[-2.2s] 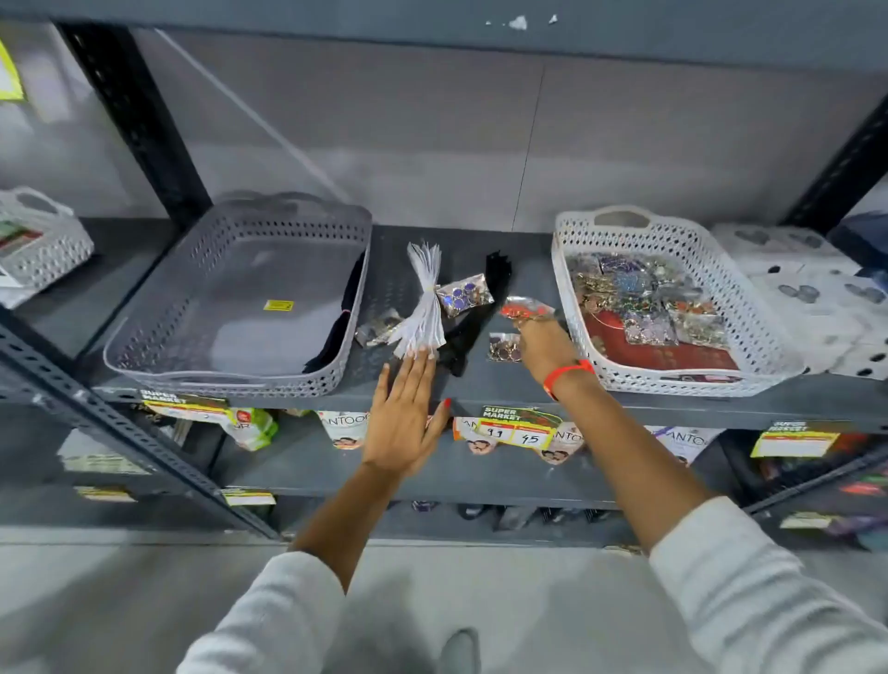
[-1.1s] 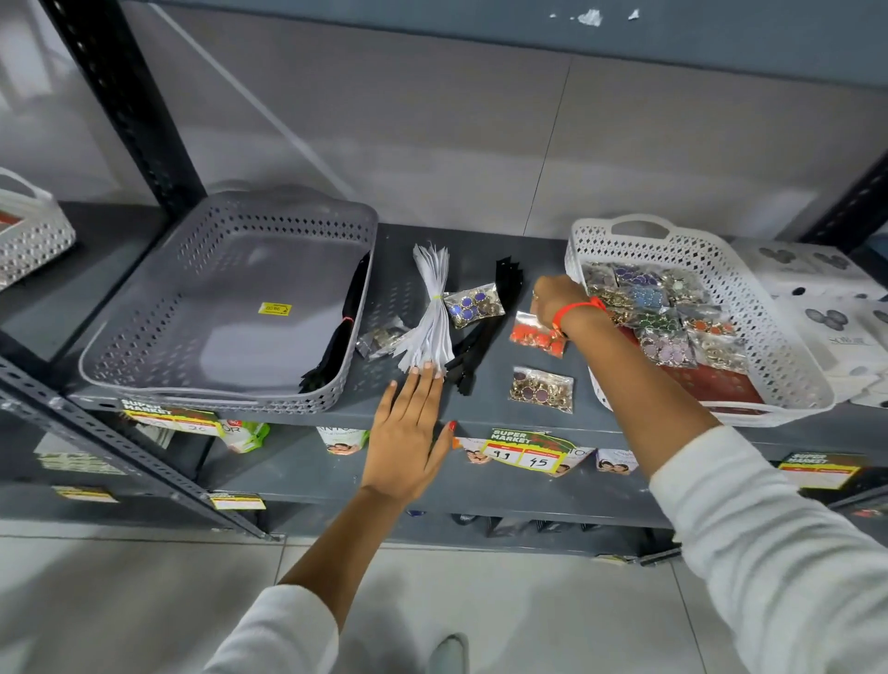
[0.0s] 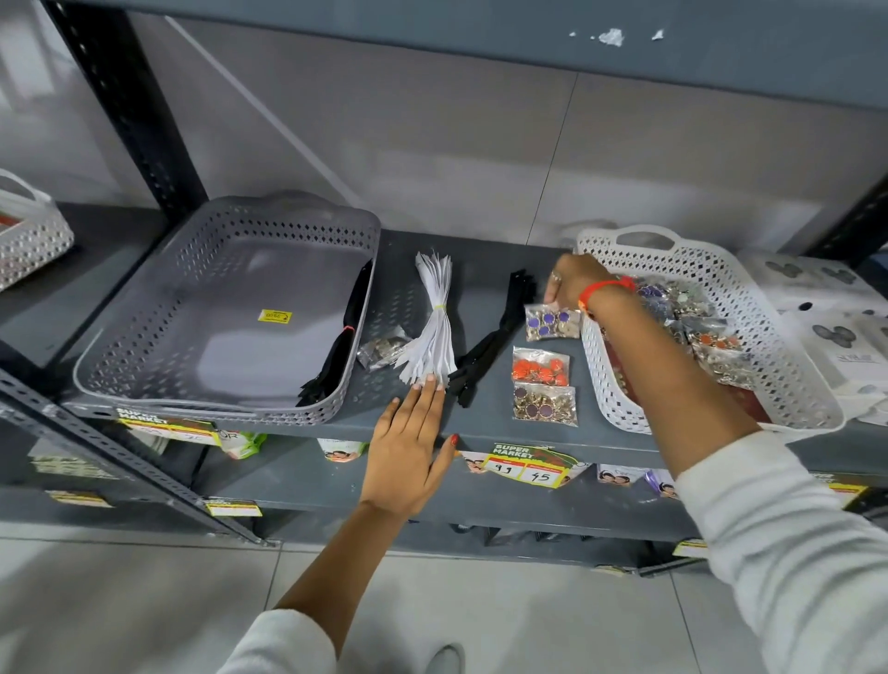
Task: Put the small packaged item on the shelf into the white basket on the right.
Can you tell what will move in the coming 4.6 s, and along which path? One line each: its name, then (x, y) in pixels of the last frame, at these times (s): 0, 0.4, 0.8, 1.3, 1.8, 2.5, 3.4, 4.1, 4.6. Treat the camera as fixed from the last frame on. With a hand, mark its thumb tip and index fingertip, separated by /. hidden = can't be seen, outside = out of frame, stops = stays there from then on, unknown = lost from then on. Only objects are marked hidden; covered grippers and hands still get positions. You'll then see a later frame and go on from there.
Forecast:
packet of blue buttons: (552, 321) (555, 341) stops
packet of gold buttons: (382, 349) (382, 349) (382, 349) (382, 349) (382, 349) (382, 349) (374, 350) (524, 309) (530, 313)
bundle of white cable ties: (436, 317) (436, 317) (433, 320) (434, 318) (410, 286) stops
bundle of black cable ties: (499, 336) (499, 336) (499, 336) (499, 336) (499, 336) (465, 276) (435, 282) stops
left hand: (452, 430)/(435, 390) (449, 434)/(435, 389) (448, 434)/(436, 390) (448, 424)/(439, 390) (447, 429)/(440, 399) (447, 424)/(443, 400) (450, 425)/(444, 402) (449, 423)/(444, 400) (469, 422)/(451, 387)
right hand: (574, 295)/(555, 289) (500, 289)/(486, 287) (447, 303)/(442, 298) (428, 305)/(447, 293) (412, 266)/(431, 256) (483, 277)/(484, 263) (455, 368)/(450, 369) (538, 299)/(531, 295) (547, 377)/(531, 381)

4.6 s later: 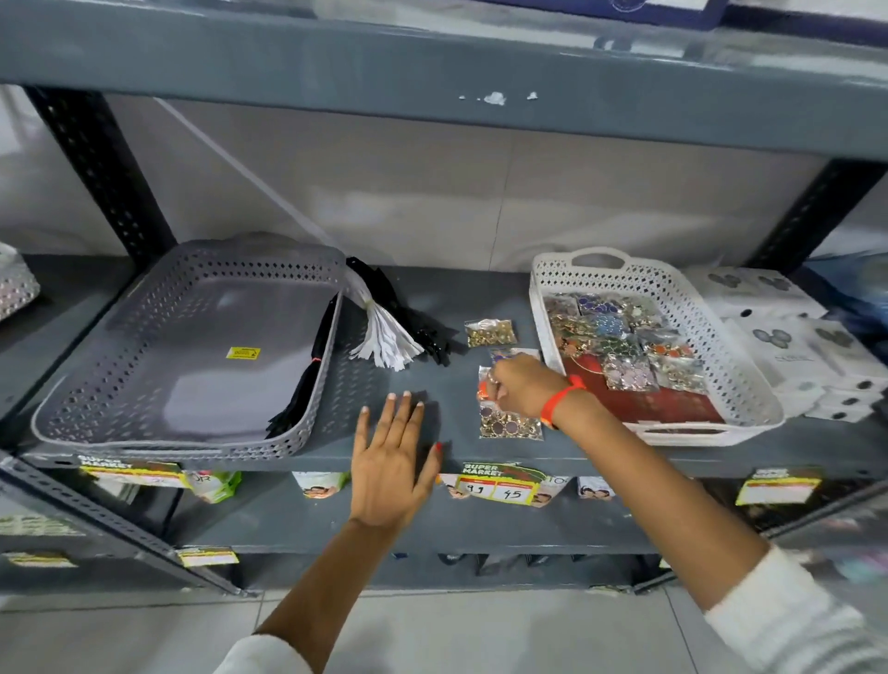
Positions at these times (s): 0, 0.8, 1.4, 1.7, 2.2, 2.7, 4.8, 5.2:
packet of maroon and gold buttons: (509, 422) (592, 346) (581, 372) stops
packet of orange buttons: (487, 386) (487, 386) (487, 386) (504, 389) (570, 330) (600, 404) hidden hidden
packet of gold buttons: (490, 333) (490, 333) (490, 333) (490, 333) (490, 333) (490, 333) (491, 334) (489, 316)
left hand: (435, 443)/(419, 411) (469, 429)/(440, 385) stops
right hand: (509, 394)/(495, 399) (614, 319)/(588, 325) (540, 329)/(532, 323) (528, 363)/(508, 362) (605, 308)/(588, 306) (608, 385)/(586, 395) (509, 315)/(496, 310) (514, 304)/(495, 300)

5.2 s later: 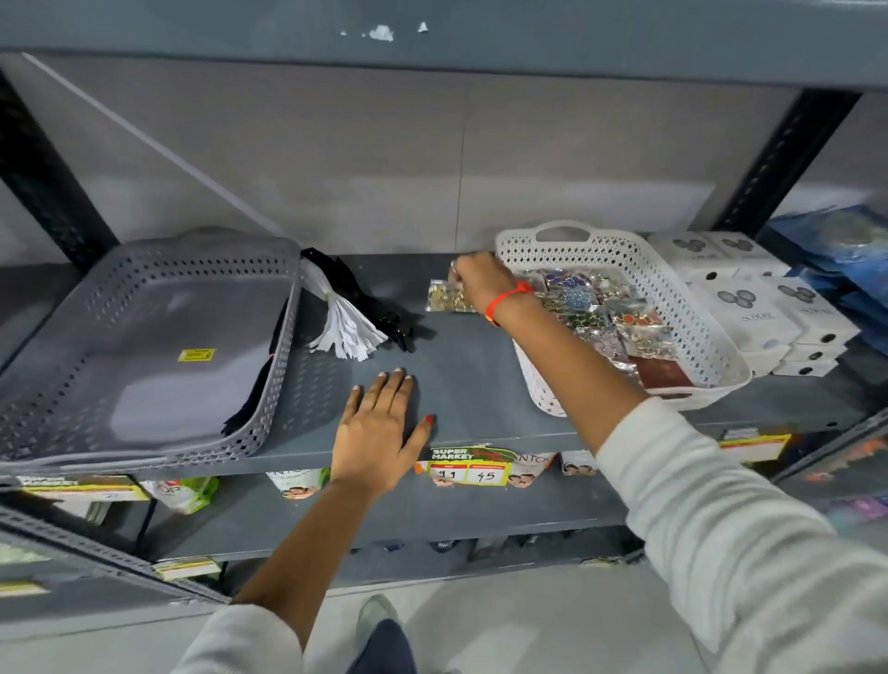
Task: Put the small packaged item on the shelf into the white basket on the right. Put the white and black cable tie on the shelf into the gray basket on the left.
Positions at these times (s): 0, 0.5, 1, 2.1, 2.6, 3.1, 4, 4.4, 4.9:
packet of gold buttons: (450, 296) (551, 331) (660, 368) stops
bundle of white cable ties: (337, 308) (337, 308) (337, 308) (338, 310) (313, 257) (218, 349) (214, 362) stops
bundle of black cable ties: (362, 299) (362, 299) (362, 299) (362, 299) (362, 299) (362, 299) (368, 299) (351, 271) (212, 273)
left hand: (429, 415)/(404, 375) (431, 419)/(403, 377) (427, 415)/(403, 371) (335, 302)/(330, 305) (296, 246)/(297, 268) (194, 351)/(194, 354) (375, 292)/(357, 293) (341, 266)/(346, 275) (206, 278)/(211, 275)

